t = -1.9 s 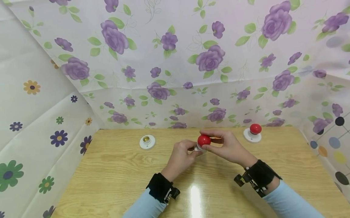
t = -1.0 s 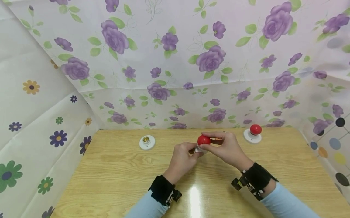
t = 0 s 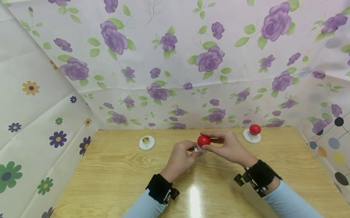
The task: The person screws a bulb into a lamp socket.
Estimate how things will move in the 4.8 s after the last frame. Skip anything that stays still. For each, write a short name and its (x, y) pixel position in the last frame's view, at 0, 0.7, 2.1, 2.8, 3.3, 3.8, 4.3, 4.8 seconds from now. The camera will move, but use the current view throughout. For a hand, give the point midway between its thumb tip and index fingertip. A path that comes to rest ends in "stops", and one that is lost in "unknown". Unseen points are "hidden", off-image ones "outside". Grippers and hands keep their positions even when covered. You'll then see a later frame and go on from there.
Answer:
red light bulb: (204, 140) (204, 140) (201, 139) (203, 144) (216, 131) (235, 122) (237, 127) (238, 130)
white plug-in lamp socket: (200, 149) (200, 149) (199, 147) (200, 151) (213, 137) (232, 128) (234, 133) (236, 136)
left hand: (199, 148) (200, 149) (198, 146) (199, 149) (189, 141) (184, 139) (185, 140) (186, 142)
right hand: (200, 140) (200, 140) (198, 143) (200, 147) (212, 135) (229, 126) (232, 131) (232, 133)

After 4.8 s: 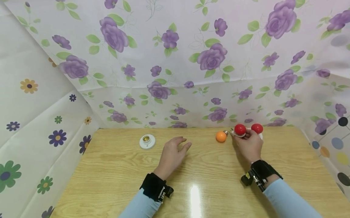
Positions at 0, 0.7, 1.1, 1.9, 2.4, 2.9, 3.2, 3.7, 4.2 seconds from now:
round white lamp socket: (147, 141) (147, 141) (147, 141) (147, 141) (147, 141) (149, 141) (148, 141) (149, 141) (163, 139)
left hand: (187, 141) (187, 141) (186, 141) (170, 132) (154, 133) (148, 140) (148, 142) (150, 143) (163, 139)
right hand: (234, 133) (236, 134) (237, 134) (228, 133) (217, 141) (218, 144) (218, 144) (217, 143) (218, 140)

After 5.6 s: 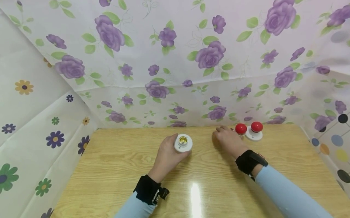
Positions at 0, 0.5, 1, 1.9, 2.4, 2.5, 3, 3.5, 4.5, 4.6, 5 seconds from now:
round white lamp socket: (183, 144) (183, 144) (187, 145) (196, 148) stops
orange light bulb: hidden (215, 137) (212, 134) (205, 131) (200, 137) (200, 138) (199, 141) stops
left hand: (182, 142) (182, 143) (185, 144) (194, 147) (199, 146) stops
right hand: (215, 136) (215, 135) (206, 133) (201, 130) (196, 136) (196, 137) (195, 140) stops

